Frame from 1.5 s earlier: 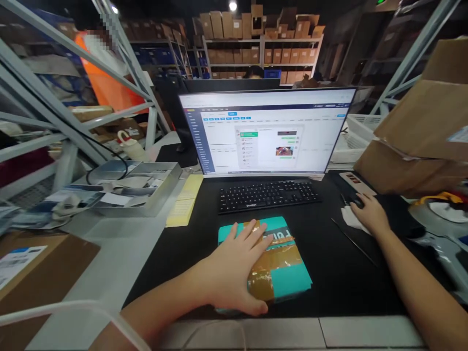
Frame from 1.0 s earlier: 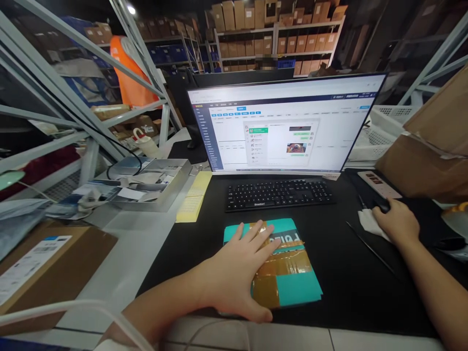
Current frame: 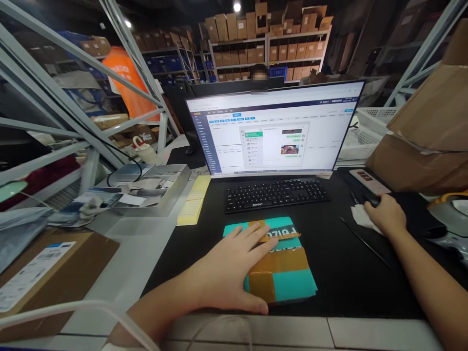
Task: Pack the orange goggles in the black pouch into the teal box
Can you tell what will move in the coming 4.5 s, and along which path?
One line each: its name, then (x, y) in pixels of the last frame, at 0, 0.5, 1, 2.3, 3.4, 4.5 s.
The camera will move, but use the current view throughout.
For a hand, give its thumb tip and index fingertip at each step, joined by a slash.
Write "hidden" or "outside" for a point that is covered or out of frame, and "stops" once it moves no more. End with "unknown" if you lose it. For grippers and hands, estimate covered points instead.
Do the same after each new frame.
left hand: (265, 313)/(275, 242) (243, 267)/(250, 226) (242, 253)/(254, 228) (243, 246)/(256, 228) stops
right hand: (366, 201)/(375, 197) (367, 201)/(377, 197) (366, 201)/(375, 196) (363, 201)/(367, 194) (364, 201)/(369, 194) (364, 202)/(365, 196)

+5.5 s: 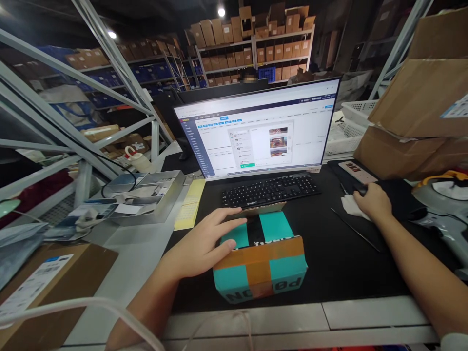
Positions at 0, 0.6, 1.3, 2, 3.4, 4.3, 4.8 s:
right hand: (355, 190)/(364, 185) (355, 189)/(361, 183) (353, 189)/(360, 181) (354, 190)/(356, 184) (351, 191)/(351, 185) (354, 191)/(354, 186) (351, 191)/(358, 184)

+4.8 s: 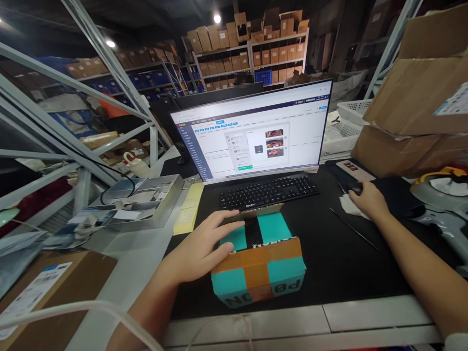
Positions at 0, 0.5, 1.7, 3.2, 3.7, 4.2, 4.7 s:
teal cardboard box: (257, 257) (258, 257) (262, 261) (266, 286) (265, 295) (258, 268) (258, 268)
left hand: (233, 243)/(245, 225) (233, 244)/(245, 226) (216, 194)/(227, 192) (261, 232)/(267, 228) (265, 241)/(271, 234) (245, 215)/(242, 202) (245, 216)/(242, 202)

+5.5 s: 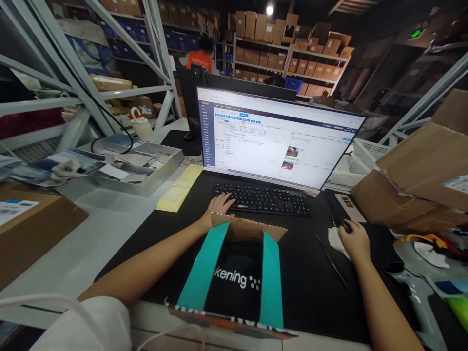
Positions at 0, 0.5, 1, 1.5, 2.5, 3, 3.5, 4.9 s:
teal cardboard box: (234, 276) (234, 276) (234, 276) (234, 276) (237, 278) (249, 271) (260, 265) (207, 203)
gray handheld barcode scanner: (418, 295) (418, 295) (418, 295) (418, 295) (418, 295) (435, 323) outside hidden
left hand: (232, 213)/(234, 200) (232, 213)/(234, 200) (232, 214)/(234, 200) (234, 212)/(235, 200) (151, 262)/(178, 247) unknown
right hand: (341, 226)/(342, 221) (341, 226)/(342, 221) (341, 226)/(342, 221) (349, 225)/(349, 218) (356, 333)/(319, 290) unknown

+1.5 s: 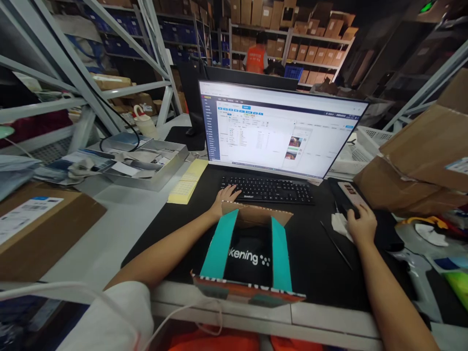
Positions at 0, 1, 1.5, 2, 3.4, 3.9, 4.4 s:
teal cardboard box: (249, 255) (248, 258) (258, 252) (268, 247) (219, 191) hidden hidden
gray handheld barcode scanner: (419, 274) (419, 274) (430, 292) (449, 321) hidden outside outside
left hand: (240, 203)/(240, 191) (172, 244)/(194, 232) unknown
right hand: (351, 210)/(351, 205) (356, 297)/(323, 265) unknown

